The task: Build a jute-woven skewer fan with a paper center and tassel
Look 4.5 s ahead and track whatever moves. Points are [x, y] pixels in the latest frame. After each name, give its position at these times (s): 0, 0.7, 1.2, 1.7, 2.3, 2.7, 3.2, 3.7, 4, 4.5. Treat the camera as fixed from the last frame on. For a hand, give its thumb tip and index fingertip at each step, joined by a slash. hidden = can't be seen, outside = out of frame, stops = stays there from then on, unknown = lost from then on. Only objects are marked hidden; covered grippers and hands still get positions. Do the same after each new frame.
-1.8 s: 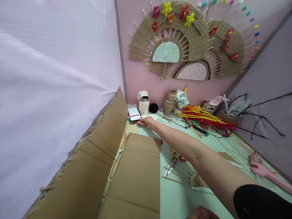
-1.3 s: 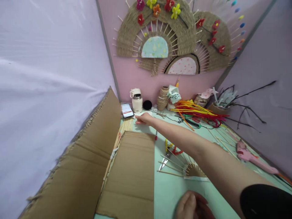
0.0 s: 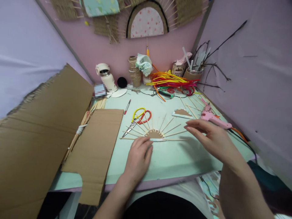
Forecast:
pink hot glue gun: [211, 117] [209, 115] [224, 117] [201, 122] [172, 127] [166, 132] [164, 131] stops
wooden skewer: [141, 127] [141, 127] [141, 127] [141, 127] [142, 127] [134, 126] stops
left hand: [151, 147]/[155, 144] [151, 144]/[153, 138] [131, 135]/[133, 132] [137, 125]/[140, 125] [137, 122]/[139, 124] [125, 118]/[127, 121] [124, 120]/[126, 123] stops
right hand: [186, 127]/[183, 125] [213, 120]/[214, 116] [222, 118]/[219, 118] unknown

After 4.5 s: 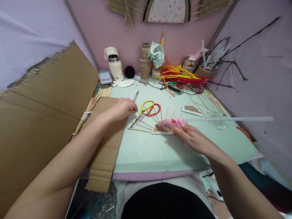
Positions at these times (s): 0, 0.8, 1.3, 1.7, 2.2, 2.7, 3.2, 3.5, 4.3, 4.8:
pink hot glue gun: [175, 123] [179, 125] [189, 122] [199, 122] stops
wooden skewer: [143, 119] [145, 119] [150, 118] [150, 121] [150, 121] [150, 121] [150, 121] [150, 121] [148, 120] [147, 119]
left hand: [135, 110]/[136, 113] [136, 111]/[138, 114] [141, 113]/[142, 115] [146, 116]/[146, 118] [148, 116]/[148, 120] [149, 116]/[148, 121] [150, 116]/[148, 121] [151, 117]/[148, 121] [133, 105]/[135, 106] [139, 109]/[141, 111]
right hand: [173, 129]/[174, 138] [176, 131]/[179, 141] [186, 125]/[182, 136] [199, 124]/[187, 131] [202, 124]/[190, 132] [202, 124]/[191, 133] [202, 124]/[195, 138] [203, 124]/[194, 137] [203, 124]/[190, 132] [202, 124]/[188, 130]

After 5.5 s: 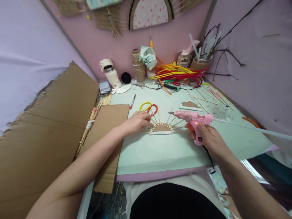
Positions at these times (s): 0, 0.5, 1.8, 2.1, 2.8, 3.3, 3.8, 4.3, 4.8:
pink hot glue gun: [196, 119] [196, 119] [190, 121] [183, 122] [176, 124] [185, 121] [183, 125] [180, 125] [180, 126]
wooden skewer: [154, 116] [154, 116] [154, 116] [153, 114] [137, 109] [126, 96] [129, 85] [142, 120] [143, 119]
left hand: [147, 123]/[154, 126] [149, 124]/[153, 127] [150, 115]/[150, 118] [143, 110]/[143, 113] [131, 107]/[134, 110] [128, 94]/[127, 95] [132, 91]/[133, 89] [135, 115]/[136, 117] [137, 113]/[137, 116]
right hand: [196, 121]/[185, 128] [196, 121]/[185, 129] [189, 123]/[181, 132] [181, 125]/[184, 139] [174, 126]/[176, 137] [183, 123]/[185, 137] [181, 127]/[187, 143] [178, 127]/[183, 142] [178, 128]/[183, 142]

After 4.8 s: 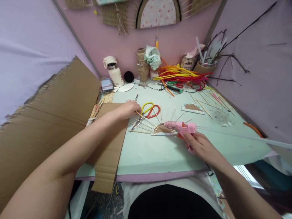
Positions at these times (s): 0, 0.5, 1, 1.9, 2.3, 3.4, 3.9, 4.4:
pink hot glue gun: [184, 128] [180, 131] [168, 150] [167, 149] [167, 149] [183, 124] [177, 125] [176, 125]
wooden skewer: [145, 119] [145, 119] [145, 118] [147, 119] [147, 119] [137, 110] [136, 109] [138, 112]
left hand: [139, 112]/[139, 116] [139, 112]/[140, 115] [141, 112]/[141, 114] [142, 114]/[143, 117] [141, 114]/[143, 117] [133, 106]/[134, 109] [127, 110]/[132, 108] [129, 110]/[132, 110]
right hand: [182, 129]/[186, 144] [179, 135]/[179, 145] [169, 163]/[159, 147] [167, 161]/[158, 145] [167, 161]/[157, 145] [181, 128]/[175, 133] [174, 128]/[174, 137] [174, 128]/[176, 139]

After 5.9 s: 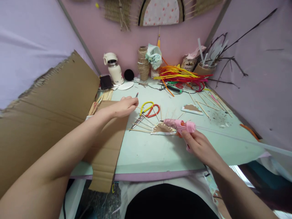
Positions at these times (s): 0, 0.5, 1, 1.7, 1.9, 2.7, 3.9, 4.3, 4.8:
pink hot glue gun: [183, 126] [191, 125] [194, 124] [194, 124] stops
wooden skewer: [143, 113] [157, 115] [160, 117] [160, 117] [160, 117] [161, 117] [158, 113] stops
left hand: [134, 107]/[135, 109] [151, 116]/[148, 118] [152, 117]/[153, 118] [157, 117]/[154, 118] [157, 117]/[154, 117] [158, 119]/[154, 118] [147, 111]/[146, 114] [148, 110]/[147, 114] [152, 113]/[151, 116]
right hand: [180, 129]/[178, 138] [190, 126]/[188, 140] [194, 127]/[183, 134] stops

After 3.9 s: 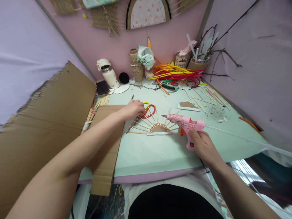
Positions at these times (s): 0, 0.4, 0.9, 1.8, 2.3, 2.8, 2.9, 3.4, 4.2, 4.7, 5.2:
pink hot glue gun: [189, 124] [188, 124] [188, 124] [188, 125] [189, 125] [189, 125] [189, 125] [189, 125] [189, 125] [187, 124] [178, 124]
left hand: [143, 112]/[142, 115] [144, 112]/[143, 115] [148, 114]/[146, 117] [150, 118]/[149, 120] [136, 110]/[142, 111] [140, 122]/[152, 122] [142, 123]/[152, 124] [143, 124]/[153, 125] [145, 114]/[149, 114] [153, 115]/[152, 117] [151, 113]/[149, 114]
right hand: [187, 126]/[180, 134] [186, 126]/[179, 134] [186, 126]/[178, 135] [188, 127]/[180, 136] [187, 127]/[179, 136] [187, 128]/[180, 136] [187, 127]/[180, 136] [188, 127]/[183, 139] [188, 127]/[180, 136] [185, 126]/[181, 137] [175, 127]/[173, 134]

